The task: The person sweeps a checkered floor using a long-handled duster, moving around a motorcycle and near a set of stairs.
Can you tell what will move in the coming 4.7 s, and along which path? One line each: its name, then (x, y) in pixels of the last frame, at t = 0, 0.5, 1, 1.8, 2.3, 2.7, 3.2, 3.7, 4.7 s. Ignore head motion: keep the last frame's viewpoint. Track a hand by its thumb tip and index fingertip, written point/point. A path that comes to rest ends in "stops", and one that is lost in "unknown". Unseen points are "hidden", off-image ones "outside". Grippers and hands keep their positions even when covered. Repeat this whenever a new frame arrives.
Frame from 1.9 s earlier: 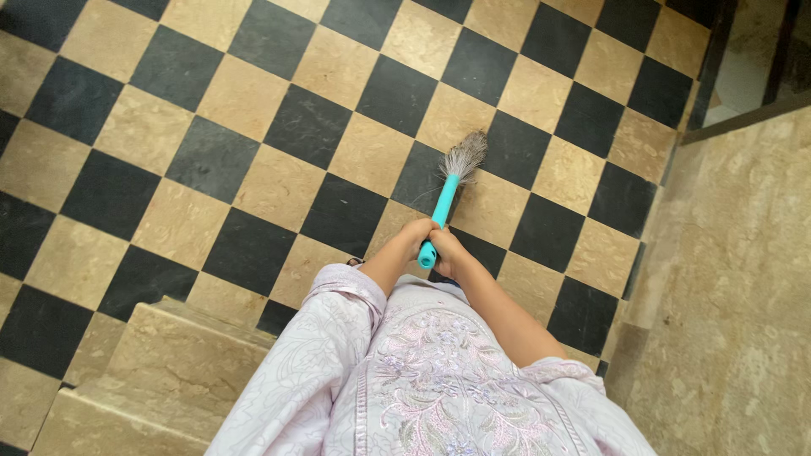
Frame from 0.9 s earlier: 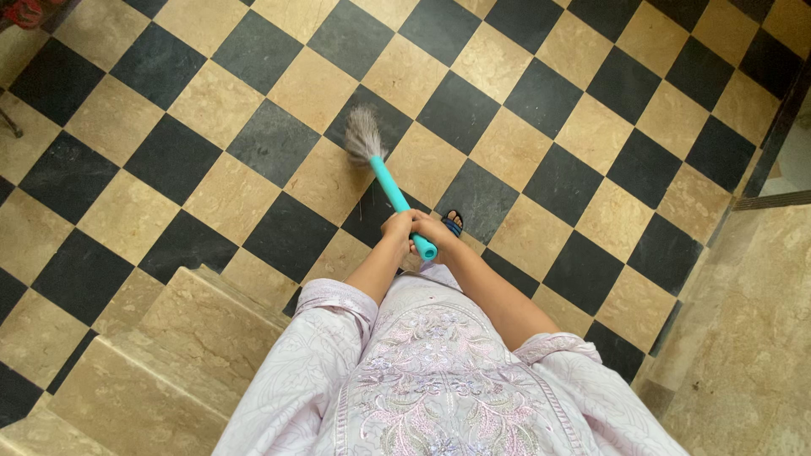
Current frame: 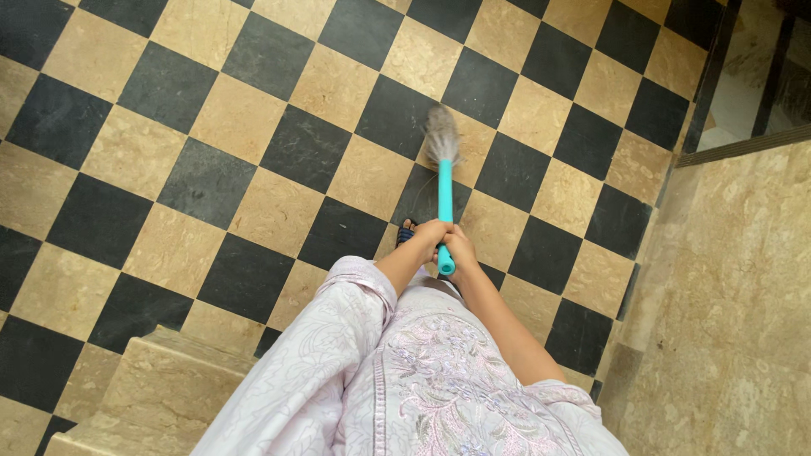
grass broom with teal handle: (445, 186) (406, 119) (354, 123) (417, 54) (487, 32) (495, 77) (441, 28) outside (451, 5)
left hand: (454, 228)/(453, 228) (420, 170)/(417, 167) (400, 144)/(402, 147) (454, 93)/(451, 101) (485, 75)/(484, 84) (489, 103)/(486, 111) (446, 57)/(442, 67) (406, 21)/(401, 33) (437, 23)/(438, 39)
right hand: (439, 236)/(440, 224) (412, 178)/(410, 161) (396, 158)/(386, 148) (444, 99)/(440, 90) (469, 69)/(473, 64) (475, 86)/(478, 87) (432, 56)/(432, 53) (395, 31)/(394, 25) (423, 14)/(426, 16)

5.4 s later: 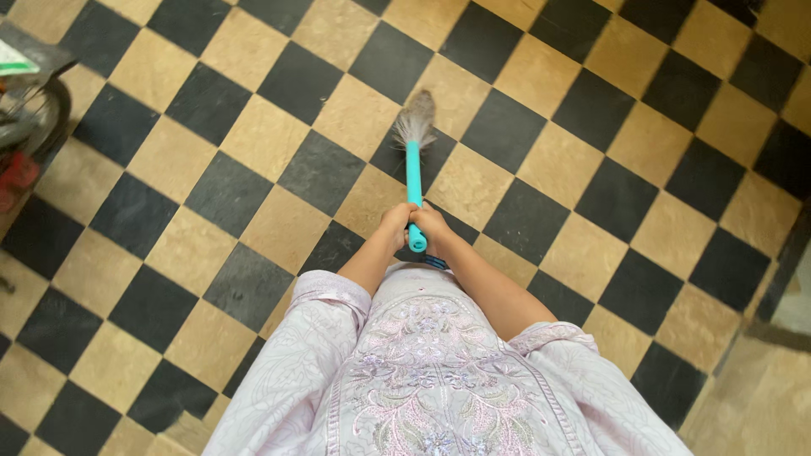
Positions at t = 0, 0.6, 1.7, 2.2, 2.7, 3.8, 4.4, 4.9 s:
grass broom with teal handle: (413, 170) (358, 185) (372, 117) (262, 158) (281, 124) (167, 130) (260, 65) (286, 6)
left hand: (415, 206)/(416, 209) (403, 194)/(408, 202) (389, 160)/(386, 160) (318, 162)/(321, 169) (326, 152)/(324, 157) (217, 143)/(225, 149) (303, 94)/(292, 106) (302, 47)/(301, 50)
right hand: (407, 218)/(405, 208) (403, 210)/(397, 207) (379, 169)/(378, 168) (311, 170)/(314, 174) (317, 157)/(319, 164) (213, 151)/(213, 151) (295, 97)/(309, 91) (290, 50)/(293, 52)

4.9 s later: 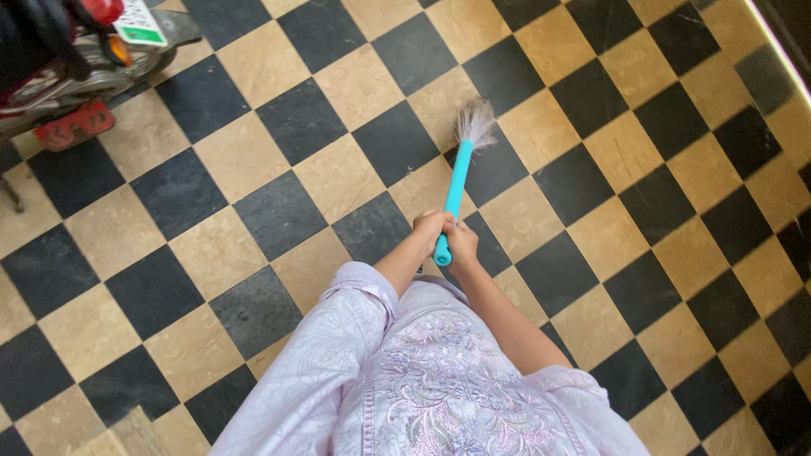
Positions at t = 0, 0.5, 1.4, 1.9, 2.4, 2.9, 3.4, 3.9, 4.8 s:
grass broom with teal handle: (457, 180) (326, 173) (376, 118) (317, 85) (207, 114) (253, 65) (257, 42) (126, 98) (248, 11)
left hand: (452, 219)/(449, 217) (366, 196)/(368, 200) (403, 150)/(403, 158) (345, 122)/(345, 128) (260, 128)/(264, 135) (296, 97)/(300, 104) (278, 84)/(274, 89) (180, 105)/(187, 113) (294, 49)/(294, 55)
right hand: (443, 223)/(443, 223) (368, 210)/(362, 196) (395, 158)/(394, 164) (336, 130)/(334, 131) (252, 135)/(247, 135) (286, 102)/(284, 100) (264, 86)/(282, 81) (183, 116)/(182, 113) (279, 48)/(278, 47)

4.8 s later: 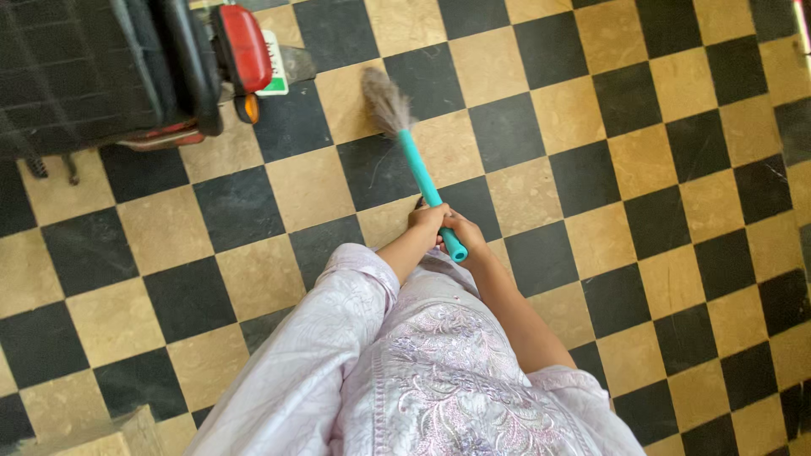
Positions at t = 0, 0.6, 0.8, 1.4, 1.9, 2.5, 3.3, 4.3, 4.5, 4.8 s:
grass broom with teal handle: (417, 165) (458, 106) (414, 87) (402, 92) (480, 53) outside outside outside outside outside
left hand: (449, 211)/(445, 213) (465, 150)/(462, 146) (439, 132)/(437, 132) (439, 118)/(441, 126) (496, 102)/(497, 108) (443, 49)/(441, 55) (425, 27)/(424, 34) outside outside outside
right hand: (442, 220)/(435, 207) (459, 157)/(455, 150) (440, 141)/(437, 127) (443, 125)/(431, 119) (494, 100)/(487, 96) (444, 49)/(445, 44) (422, 17)/(414, 19) outside outside outside

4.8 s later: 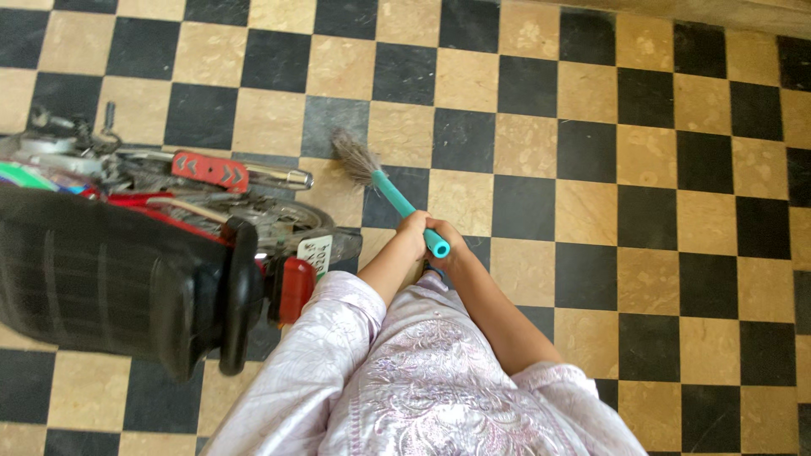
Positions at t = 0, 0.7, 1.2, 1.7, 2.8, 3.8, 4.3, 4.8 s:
grass broom with teal handle: (390, 191) (491, 132) (407, 136) (443, 125) (375, 30) (417, 12) outside (259, 7)
left hand: (430, 215)/(431, 220) (494, 162)/(495, 165) (437, 147)/(437, 153) (469, 140)/(468, 147) (402, 54)/(399, 58) (427, 33)/(427, 44) (376, 12)/(376, 18) (302, 16)/(306, 23)
right hand: (423, 219)/(414, 224) (488, 167)/(486, 165) (436, 153)/(431, 157) (466, 145)/(459, 151) (397, 54)/(387, 56) (423, 40)/(422, 48) (369, 8)/(366, 11) (303, 25)/(301, 33)

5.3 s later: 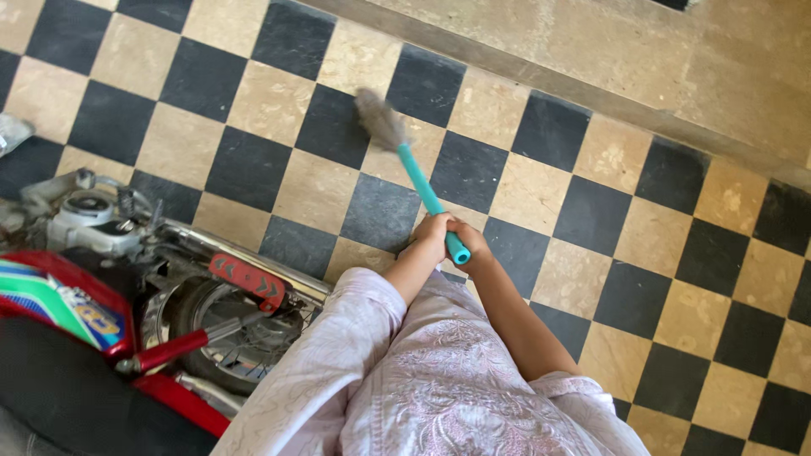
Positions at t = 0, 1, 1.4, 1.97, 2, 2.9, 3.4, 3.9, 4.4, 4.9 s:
grass broom with teal handle: (416, 175) (393, 101) (488, 103) (602, 137) (603, 133) (592, 88) (587, 180) (623, 162) (652, 87) (700, 183)
left hand: (450, 214)/(447, 212) (419, 131)/(419, 137) (505, 139)/(498, 146) (584, 150)/(579, 157) (586, 144)/(583, 152) (573, 129)/(565, 128) (549, 188)/(542, 186) (575, 167)/(583, 164) (627, 120)/(620, 117) (670, 211)/(663, 206)
right hand: (447, 223)/(439, 216) (419, 136)/(410, 132) (497, 146)/(491, 153) (577, 149)/(571, 149) (578, 143)/(574, 143) (567, 126)/(554, 126) (548, 181)/(541, 179) (577, 150)/(575, 167) (615, 118)/(610, 114) (659, 209)/(647, 203)

